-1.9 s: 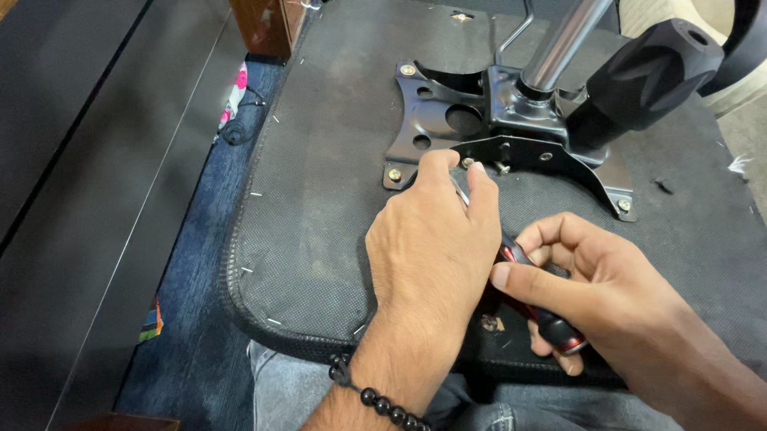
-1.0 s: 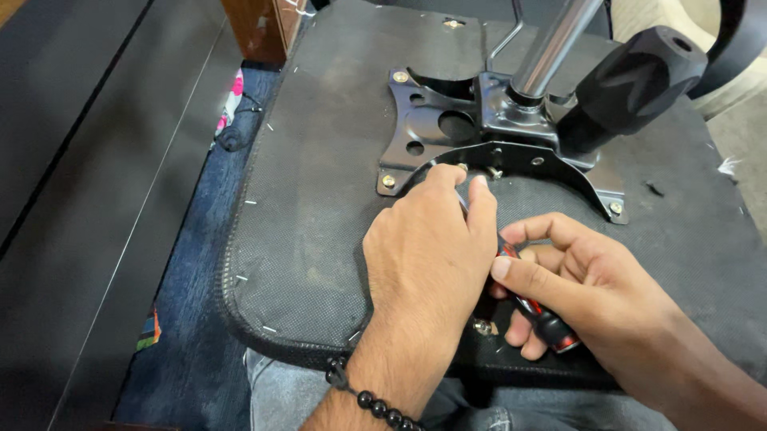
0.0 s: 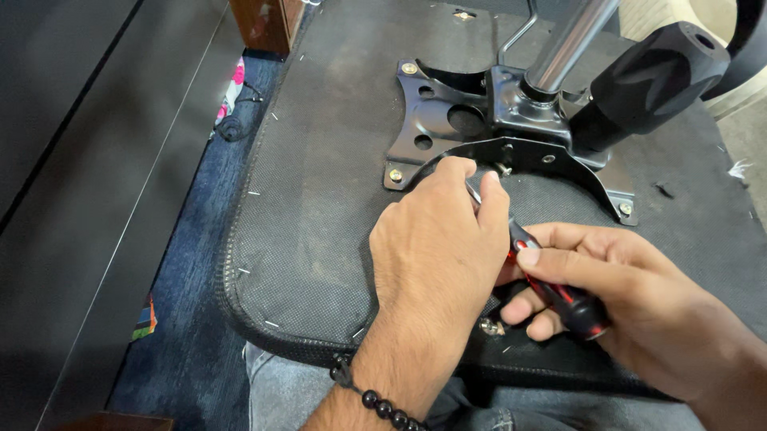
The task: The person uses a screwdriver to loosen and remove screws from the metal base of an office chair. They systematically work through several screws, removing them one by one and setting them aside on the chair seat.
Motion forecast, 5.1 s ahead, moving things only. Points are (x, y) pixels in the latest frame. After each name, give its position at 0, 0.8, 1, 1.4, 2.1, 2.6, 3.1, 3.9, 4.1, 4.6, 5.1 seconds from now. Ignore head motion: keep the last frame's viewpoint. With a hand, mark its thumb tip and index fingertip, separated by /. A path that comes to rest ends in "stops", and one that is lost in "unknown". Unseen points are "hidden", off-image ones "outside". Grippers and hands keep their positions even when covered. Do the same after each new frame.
red and black screwdriver: (531, 257) (531, 257) (531, 263) (524, 269) (520, 272) (525, 265) stops
left hand: (493, 178)/(469, 176) (494, 177)/(472, 178) (493, 179)/(473, 187) (496, 176)/(474, 186) (492, 175)/(479, 192) (490, 176)/(471, 178) stops
right hand: (527, 252)/(498, 266) (522, 259)/(515, 290) (524, 250)/(514, 282) (521, 241)/(503, 297) (506, 255)/(521, 291) (535, 246)/(520, 298) (531, 242)/(513, 283) (546, 238)/(518, 289) (527, 260)/(516, 259) (534, 249)/(512, 263) (543, 247)/(522, 286)

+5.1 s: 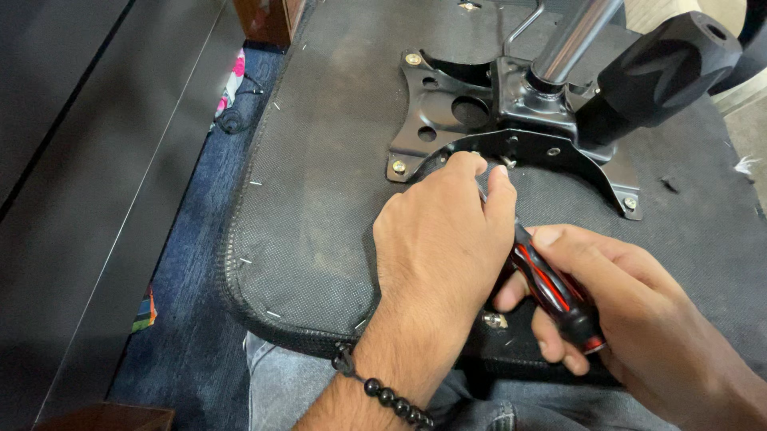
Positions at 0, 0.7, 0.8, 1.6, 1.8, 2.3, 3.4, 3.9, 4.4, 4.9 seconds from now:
red and black screwdriver: (531, 257) (532, 264) (533, 263) (523, 263) (532, 264) (534, 273) (526, 257) (528, 250) (526, 245) (525, 254)
left hand: (501, 170)/(479, 171) (495, 168)/(477, 176) (496, 169)/(478, 181) (506, 177)/(483, 177) (498, 178)/(478, 170) (550, 187)/(471, 175) (496, 170)/(470, 177) (504, 170)/(468, 174) (504, 170)/(471, 177) (508, 170)/(479, 191)
right hand: (548, 242)/(526, 282) (549, 255)/(536, 292) (542, 267)/(527, 280) (524, 266)/(530, 289) (558, 261)/(534, 282) (537, 265)/(519, 291) (535, 280)/(523, 226) (545, 272)/(530, 260) (534, 276)/(522, 242) (552, 245)/(524, 275)

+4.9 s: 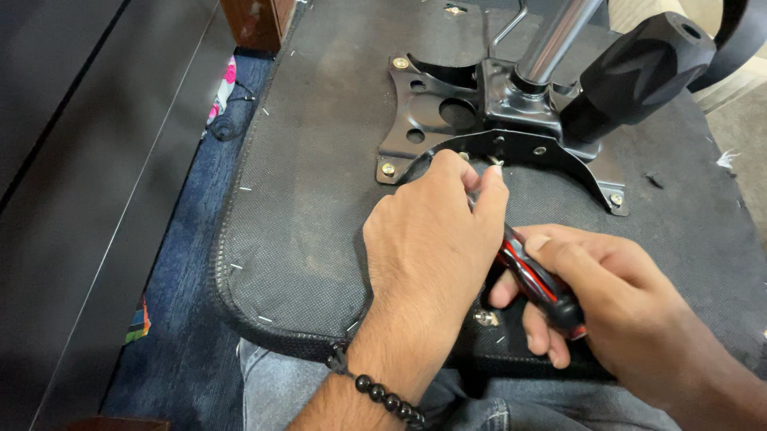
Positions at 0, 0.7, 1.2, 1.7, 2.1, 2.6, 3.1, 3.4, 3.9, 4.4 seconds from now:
red and black screwdriver: (515, 254) (521, 268) (536, 238) (564, 265) (556, 258) (559, 260) (554, 263) (550, 263) (574, 274) (565, 275)
small metal screw: (464, 156) (464, 156) (464, 156) hidden hidden hidden (480, 180) (479, 173) (468, 176) (470, 179)
left hand: (497, 172)/(469, 193) (501, 168)/(475, 224) (395, 125)/(411, 154) (505, 178)/(489, 181) (506, 195)/(476, 186) (512, 199)/(496, 194) (492, 194)/(462, 173) (484, 189)/(464, 181) (467, 177)/(460, 148) (480, 182)/(470, 167)
right hand: (542, 245)/(515, 275) (549, 285)/(541, 310) (569, 284)/(529, 240) (591, 319)/(587, 280) (579, 299)/(573, 263) (583, 300)/(573, 262) (580, 309)/(571, 269) (583, 308)/(568, 270) (626, 317)/(589, 278) (617, 323)/(585, 283)

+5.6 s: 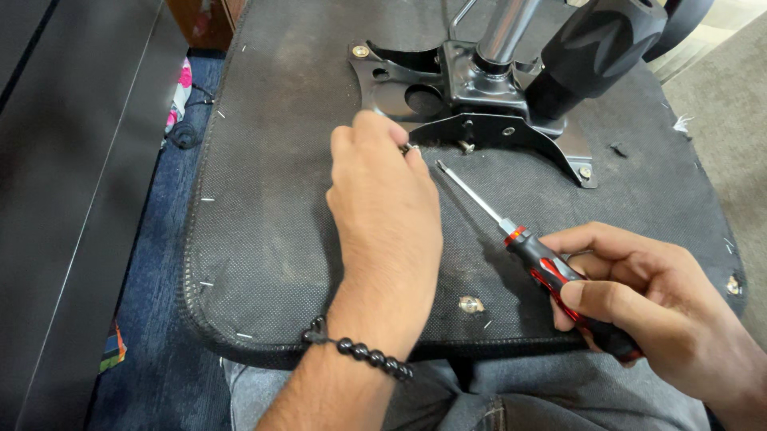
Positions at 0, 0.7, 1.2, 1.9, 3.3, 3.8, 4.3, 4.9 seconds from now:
red and black screwdriver: (531, 251) (509, 240) (506, 235) (500, 238) (507, 231) (496, 239) stops
left hand: (413, 150)/(393, 138) (410, 144)/(404, 136) (407, 143)/(404, 133) (406, 139)/(402, 136) (405, 141)/(403, 140) (401, 140)/(402, 143) (403, 138)/(404, 139) (409, 134)/(407, 123)
right hand: (578, 290)/(551, 254) (554, 269)/(524, 243) (550, 269)/(523, 237) (525, 246)/(522, 267) (535, 210)/(501, 272) (526, 232)/(507, 268) (512, 236)/(503, 281) (505, 239)/(505, 269)

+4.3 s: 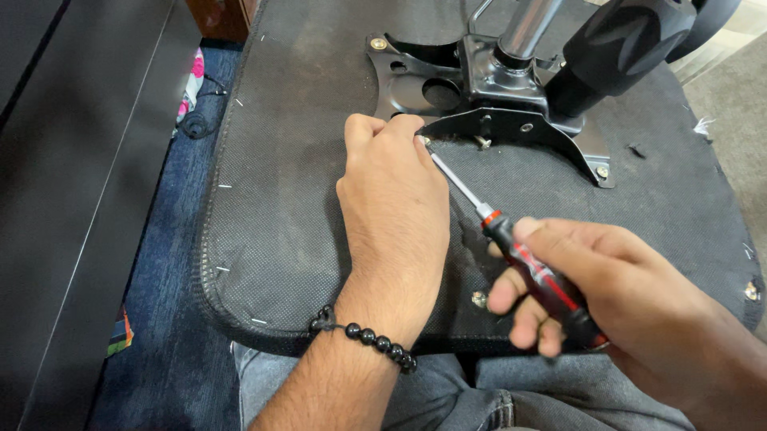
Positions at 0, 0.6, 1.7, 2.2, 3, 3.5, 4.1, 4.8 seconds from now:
red and black screwdriver: (508, 239) (507, 238) (516, 233) (529, 218) (518, 226) (529, 214) (522, 223) (516, 236)
left hand: (419, 134)/(420, 135) (427, 129)/(424, 118) (456, 151)/(422, 153) (455, 156)/(420, 157) (450, 149)/(423, 155) (459, 148)/(424, 146) (459, 148)/(426, 160) (459, 154)/(434, 162)
right hand: (526, 235)/(516, 280) (519, 238)/(517, 268) (516, 262)/(511, 241) (557, 240)/(540, 248) (526, 245)/(525, 246) (565, 209)/(516, 232) (549, 215)/(518, 245) (528, 241)/(517, 275)

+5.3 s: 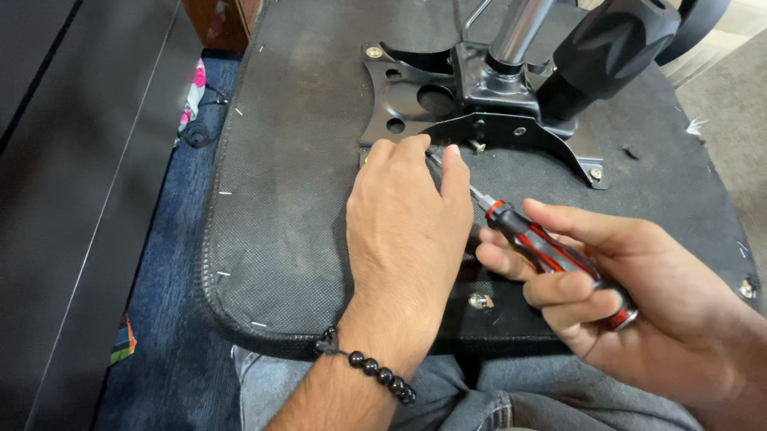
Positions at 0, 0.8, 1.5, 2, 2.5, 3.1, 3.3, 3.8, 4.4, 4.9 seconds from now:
red and black screwdriver: (519, 230) (518, 227) (513, 237) (513, 230) (506, 247) (521, 224) (518, 229) (517, 222) (513, 232) (515, 233)
left hand: (454, 148)/(422, 143) (476, 159)/(451, 152) (478, 165)/(449, 172) (477, 158)/(449, 166) (474, 150)/(453, 197) (491, 163)/(459, 227) (487, 148)/(457, 208) (479, 146)/(454, 207) (478, 151)/(453, 205) (481, 171)/(455, 223)
right hand: (543, 201)/(503, 237) (546, 214)/(509, 251) (505, 232)/(508, 266) (531, 212)/(496, 248) (508, 241)/(498, 272) (557, 192)/(517, 236) (541, 206)/(514, 244) (546, 210)/(508, 235) (530, 239)/(505, 287) (536, 229)/(508, 258)

